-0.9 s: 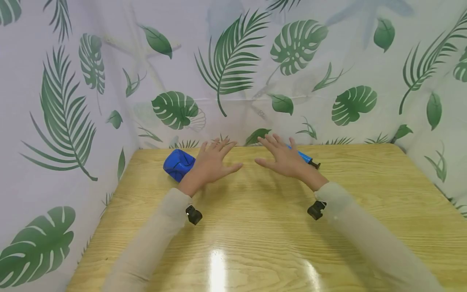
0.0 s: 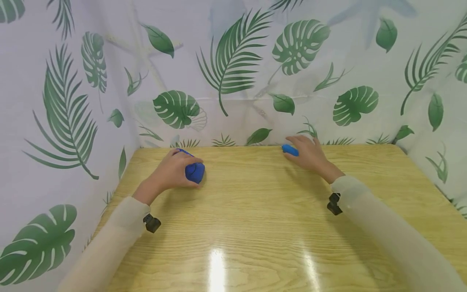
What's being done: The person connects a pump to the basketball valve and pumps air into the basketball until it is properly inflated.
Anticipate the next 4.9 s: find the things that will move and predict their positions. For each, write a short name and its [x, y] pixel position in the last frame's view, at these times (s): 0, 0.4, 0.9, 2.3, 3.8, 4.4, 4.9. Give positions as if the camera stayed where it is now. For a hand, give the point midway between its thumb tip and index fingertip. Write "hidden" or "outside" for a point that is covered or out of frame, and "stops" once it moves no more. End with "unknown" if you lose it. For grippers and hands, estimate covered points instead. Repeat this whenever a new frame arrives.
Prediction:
deflated blue basketball: [187, 167] [187, 168] [188, 167] [209, 161] [221, 166] stops
blue hand pump: [298, 154] [300, 155] [299, 155] [285, 148] [264, 161] [262, 164] [261, 163]
left hand: [211, 172] [209, 172] [208, 168] [220, 144] [236, 156] stops
right hand: [288, 146] [296, 149] [300, 153] [289, 151] [268, 164] [266, 167] [265, 167]

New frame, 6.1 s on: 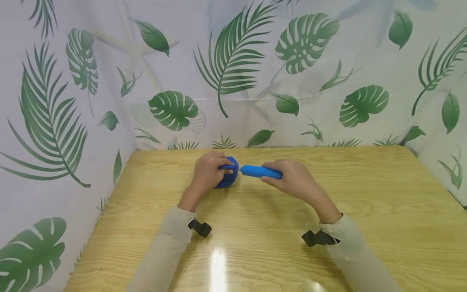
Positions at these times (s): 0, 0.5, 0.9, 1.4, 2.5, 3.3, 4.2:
deflated blue basketball: [224, 173] [225, 173] [224, 173] [223, 172] [217, 161] [211, 164] [209, 164]
blue hand pump: [263, 172] [262, 172] [260, 173] [258, 174] [249, 175] [253, 167] [251, 169]
left hand: [241, 165] [242, 165] [242, 166] [244, 166] [236, 158] [262, 164] [264, 168]
right hand: [266, 173] [265, 172] [263, 173] [261, 175] [255, 174] [259, 165] [267, 172]

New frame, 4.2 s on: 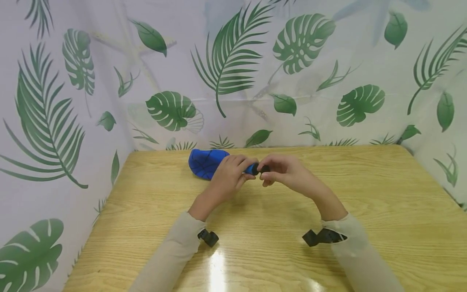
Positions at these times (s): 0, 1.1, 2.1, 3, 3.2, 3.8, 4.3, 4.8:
right hand: [265, 171] [270, 168] [288, 165] [263, 170] [264, 172] [292, 165] [274, 167] [263, 170]

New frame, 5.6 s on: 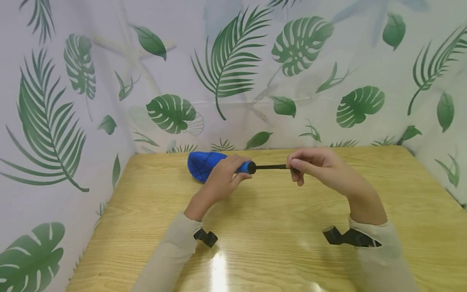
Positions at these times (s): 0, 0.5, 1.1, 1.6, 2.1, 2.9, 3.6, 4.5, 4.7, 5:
left hand: [257, 166] [260, 169] [263, 172] [263, 174] [258, 168] [255, 167] [260, 171] [255, 167] stops
right hand: [293, 166] [274, 170] [265, 174] [267, 177] [274, 173] [283, 169] [263, 174] [279, 170] stops

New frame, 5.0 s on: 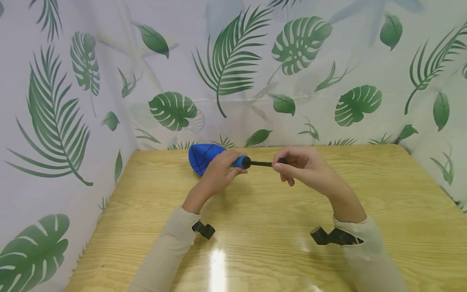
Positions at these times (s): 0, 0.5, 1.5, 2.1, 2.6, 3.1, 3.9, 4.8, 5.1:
right hand: [279, 166] [276, 167] [261, 169] [280, 169] [263, 169] [261, 170] [278, 163] [259, 168] [269, 165]

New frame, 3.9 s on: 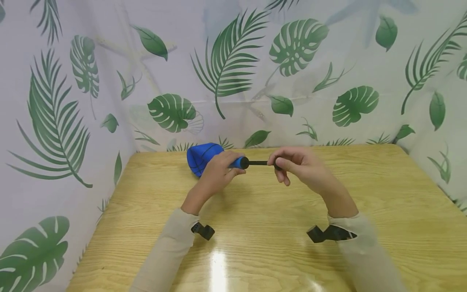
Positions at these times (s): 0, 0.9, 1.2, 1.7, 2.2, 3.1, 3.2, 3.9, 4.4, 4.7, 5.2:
right hand: [276, 163] [257, 168] [267, 165] [274, 163] [258, 167] [275, 162] [279, 162] [260, 167] [258, 167] [271, 162] [271, 162]

